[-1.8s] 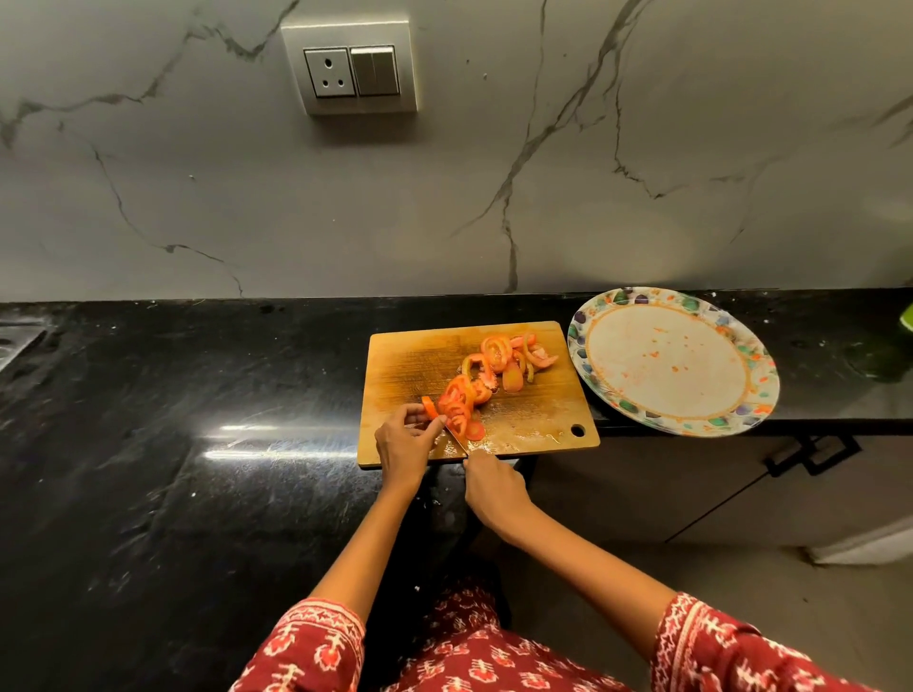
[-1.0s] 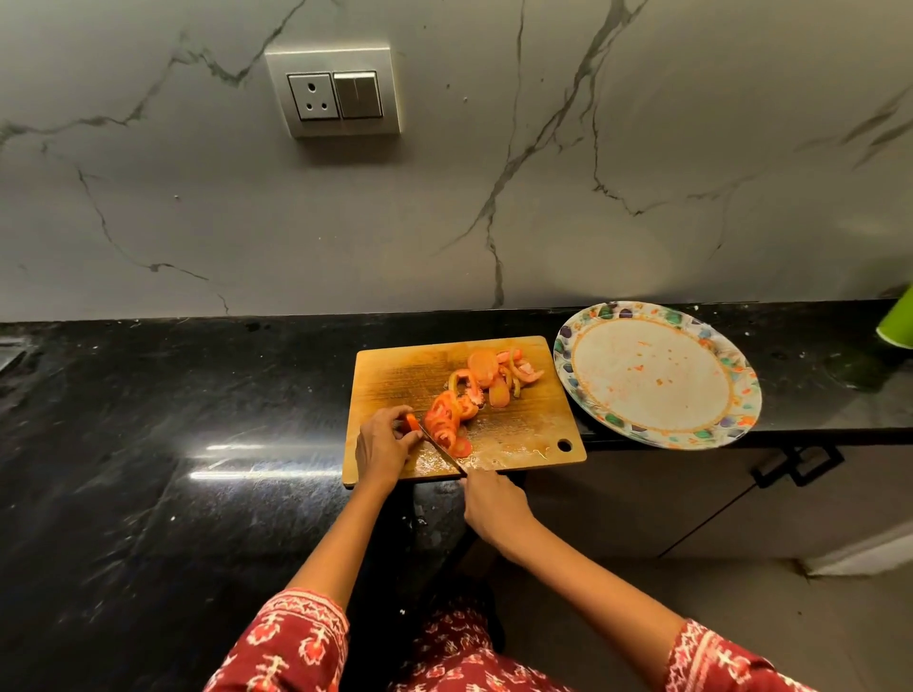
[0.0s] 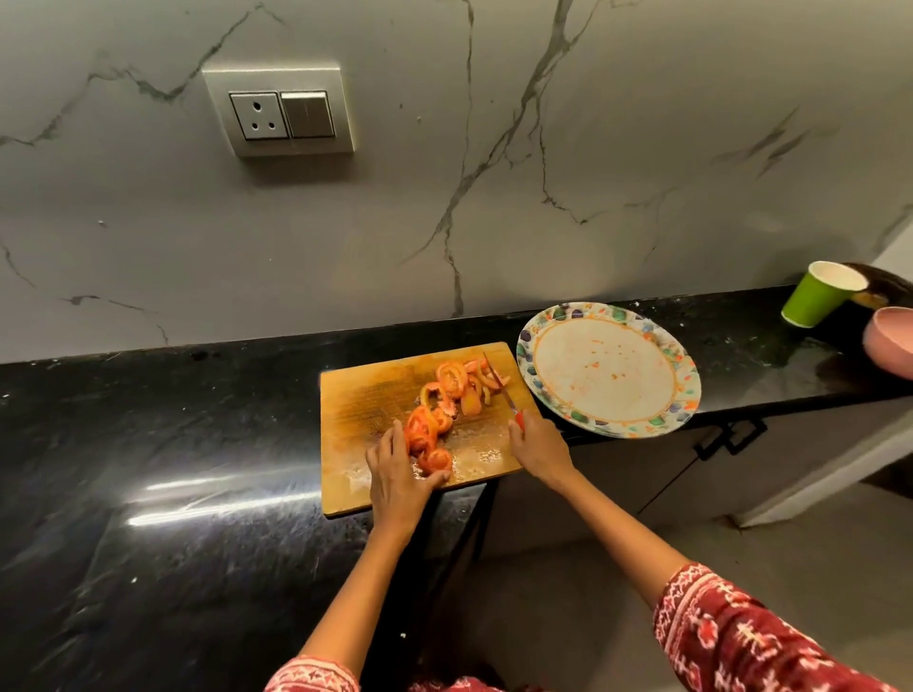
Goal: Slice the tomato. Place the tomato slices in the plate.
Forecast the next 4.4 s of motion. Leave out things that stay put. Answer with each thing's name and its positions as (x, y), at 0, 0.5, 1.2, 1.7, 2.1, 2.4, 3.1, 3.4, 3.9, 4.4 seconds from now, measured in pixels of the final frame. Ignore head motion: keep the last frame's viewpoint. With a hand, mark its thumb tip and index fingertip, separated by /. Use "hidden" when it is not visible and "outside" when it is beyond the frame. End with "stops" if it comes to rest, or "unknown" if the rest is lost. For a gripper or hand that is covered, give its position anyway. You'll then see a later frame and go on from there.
knife with red handle: (512, 405) (513, 396) (491, 358) (317, 433) (301, 446) (302, 449) (302, 466) stops
tomato end piece: (415, 439) (402, 427) hidden hidden hidden hidden hidden hidden hidden hidden
left hand: (447, 470)/(391, 419) (414, 441)/(382, 398) (371, 431)/(351, 405) (259, 472)/(252, 457) (247, 484)/(244, 469) (281, 476)/(275, 463) (305, 456)/(296, 441) (387, 432)/(370, 407) (408, 405)/(390, 380) (411, 387)/(399, 365)
right hand: (511, 419)/(516, 427) (523, 415)/(521, 416) (496, 368)/(500, 377) (330, 446)/(330, 431) (313, 459)/(313, 467) (316, 470)/(318, 451) (457, 383)/(449, 372) (491, 374)/(497, 362) (471, 385)/(474, 367) (498, 356)/(494, 349)

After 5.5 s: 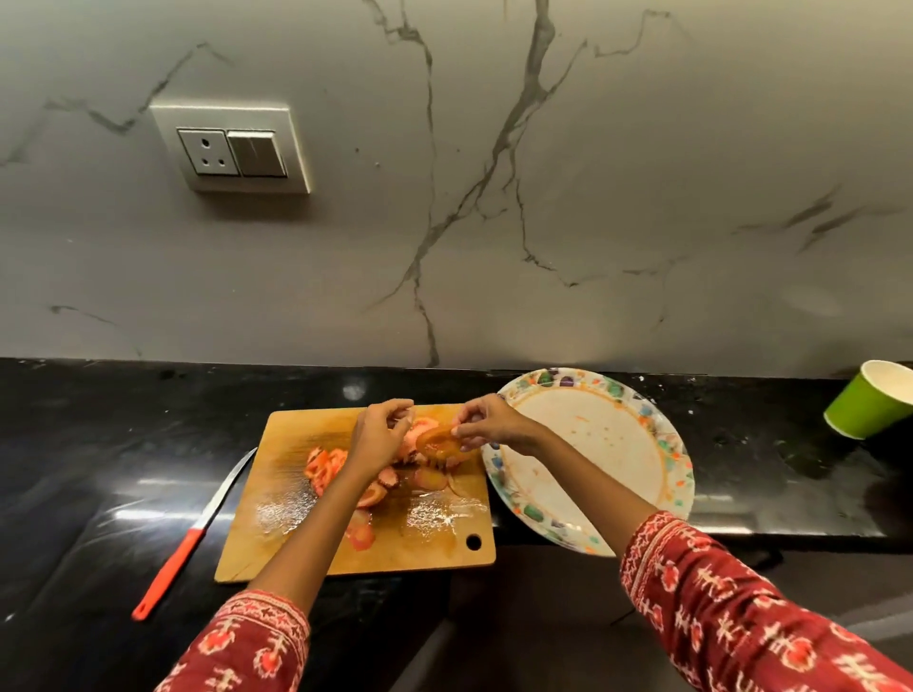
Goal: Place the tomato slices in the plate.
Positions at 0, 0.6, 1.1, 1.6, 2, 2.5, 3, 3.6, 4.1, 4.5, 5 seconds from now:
round red tomato slice: hidden hidden hidden (425, 424) (428, 410) (511, 417) (671, 456) stops
left hand: (409, 417)/(410, 398) (390, 432)/(394, 418) (375, 435)/(378, 424) (373, 431)/(370, 414) (375, 424)/(375, 407) (492, 424)/(493, 423) (621, 456)/(620, 441) (649, 467)/(644, 443) (513, 442)/(516, 426) (382, 433)/(388, 414) (399, 445)/(405, 426)
right hand: (451, 433)/(452, 430) (437, 443)/(432, 439) (441, 444)/(436, 442) (425, 431)/(427, 418) (439, 411)/(440, 398) (536, 416)/(532, 406) (689, 458)/(691, 454) (699, 436)/(699, 445) (581, 417)/(584, 427) (442, 450)/(444, 435) (434, 445)/(438, 435)

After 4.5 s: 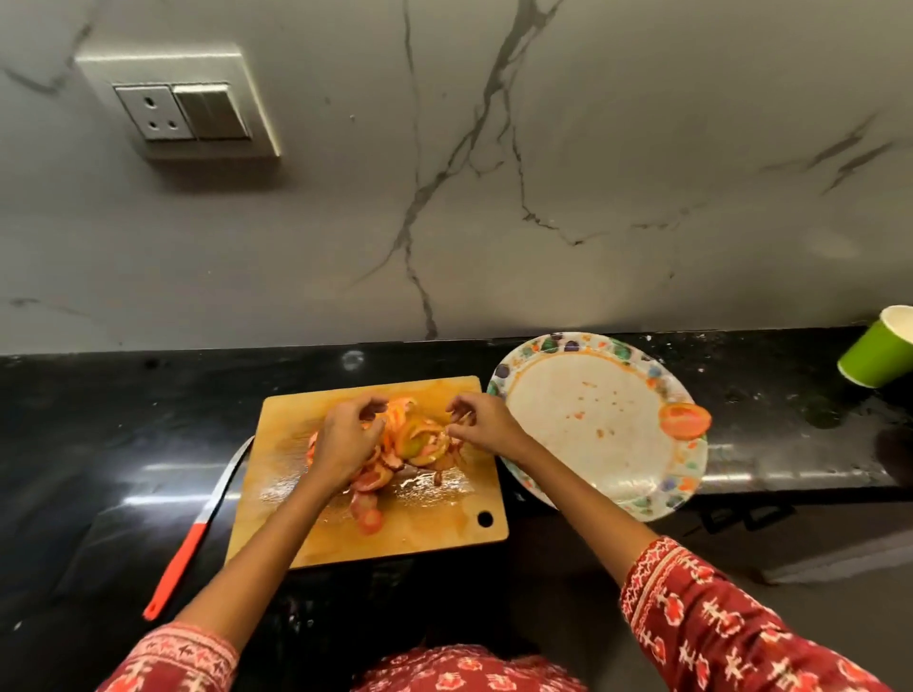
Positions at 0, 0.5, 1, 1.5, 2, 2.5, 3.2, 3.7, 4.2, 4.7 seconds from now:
thin curved tomato slice: hidden (434, 428) (476, 416) (625, 403) (684, 415) (692, 415) hidden hidden hidden hidden
round yellow-orange tomato slice: (417, 438) (410, 431) (410, 447) (491, 404) (610, 419) (639, 413) (668, 418) stops
left hand: (382, 415)/(388, 394) (401, 425)/(406, 405) (411, 437)/(412, 430) (491, 387)/(495, 382) (620, 401)/(617, 396) (653, 398)/(648, 390) (668, 433)/(658, 397) (674, 433)/(664, 402) (673, 425)/(663, 401) (656, 413)/(656, 403)
right hand: (447, 427)/(448, 411) (438, 424)/(441, 413) (486, 411)/(481, 402) (640, 397)/(635, 388) (703, 416)/(701, 409) (705, 400)/(703, 394) (699, 407)/(701, 404) (721, 395)/(721, 410) (731, 400)/(725, 405) (722, 403)/(721, 410)

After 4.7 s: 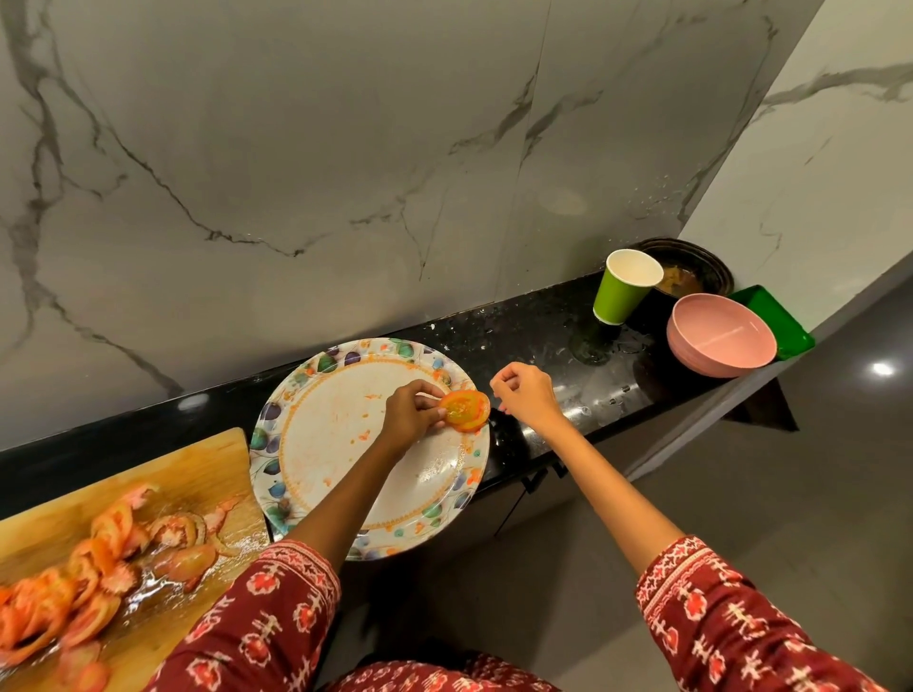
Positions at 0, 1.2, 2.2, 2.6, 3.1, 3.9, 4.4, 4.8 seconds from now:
small round tomato slice: hidden hidden (26, 631) outside (11, 601) (273, 489) (402, 435) (457, 406)
thin tomato slice: hidden hidden hidden (123, 556) (144, 540) (378, 433) (456, 407) (472, 401)
left hand: (441, 407)/(440, 396) (324, 433)/(311, 406) (88, 613)/(73, 576) (27, 614)/(15, 600) (57, 585)/(54, 566) (280, 490)/(278, 472) (400, 433)/(400, 420) (444, 402)/(448, 397)
right hand: (495, 380)/(495, 387) (396, 406)/(398, 382) (138, 569)/(138, 554) (163, 463)/(160, 457) (174, 516)/(179, 507) (392, 426)/(391, 417) (462, 392)/(461, 387) (495, 379)/(496, 374)

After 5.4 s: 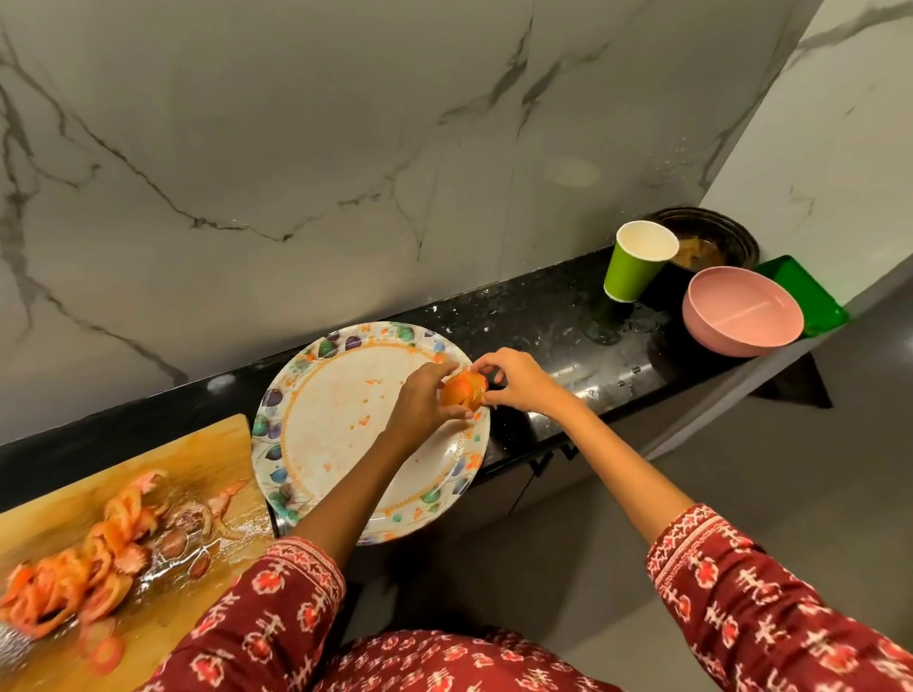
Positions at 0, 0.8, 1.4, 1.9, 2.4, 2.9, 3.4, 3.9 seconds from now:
left hand: (474, 412)/(456, 363) (472, 409)/(454, 358) (456, 410)/(442, 374) (447, 408)/(438, 385) (384, 412)/(379, 386) (151, 509)/(145, 482) outside (13, 620)/outside
right hand: (480, 399)/(471, 370) (484, 396)/(465, 371) (476, 400)/(466, 367) (457, 411)/(454, 373) (420, 374)/(434, 355) (213, 467)/(223, 444) (100, 519)/(101, 491) (55, 596)/(63, 560)

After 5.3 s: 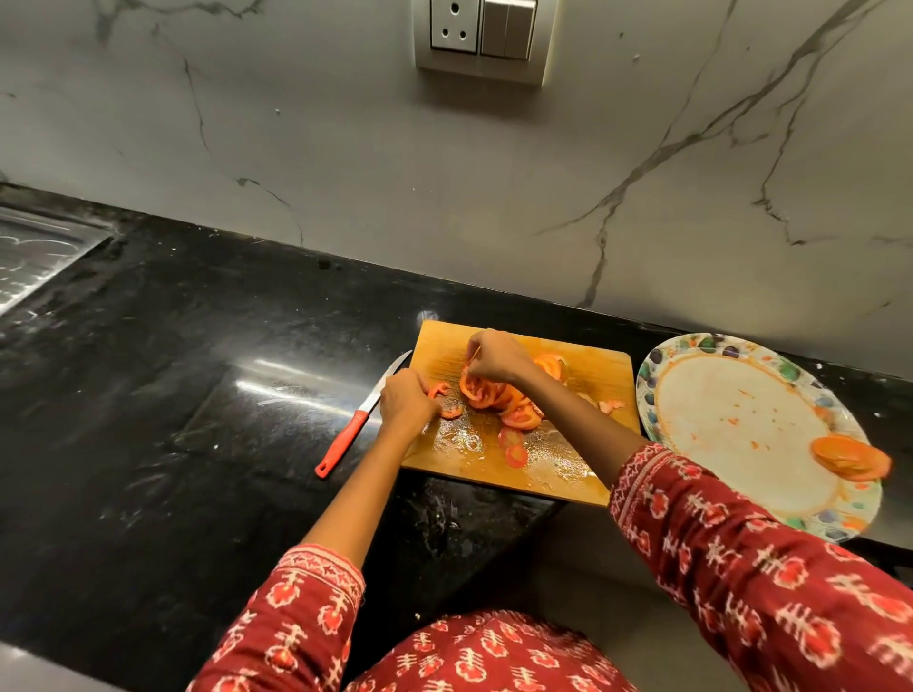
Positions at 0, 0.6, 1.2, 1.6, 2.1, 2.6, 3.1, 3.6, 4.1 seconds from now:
curved red tomato slice: (472, 382) (483, 381) (646, 370) (828, 422) (832, 441) (829, 440) (839, 411) (839, 440) (852, 444)
small broken red tomato slice: (439, 392) (437, 383) (614, 358) (722, 404) (773, 427) (789, 427) (785, 436) (790, 439) (825, 423)
left hand: (446, 402)/(433, 405) (436, 385)/(436, 378) (608, 352)/(614, 347) (709, 394)/(714, 390) (766, 414)/(766, 410) (784, 415)/(786, 412) (779, 423)/(781, 421) (785, 426)/(790, 426) (823, 415)/(828, 412)
right hand: (467, 369)/(468, 361) (490, 370)/(484, 366) (654, 370)/(653, 364) (840, 423)/(839, 418) (869, 438)/(854, 435) (828, 419)/(827, 410) (854, 413)/(851, 409) (838, 430)/(876, 442) (839, 422)/(840, 407)

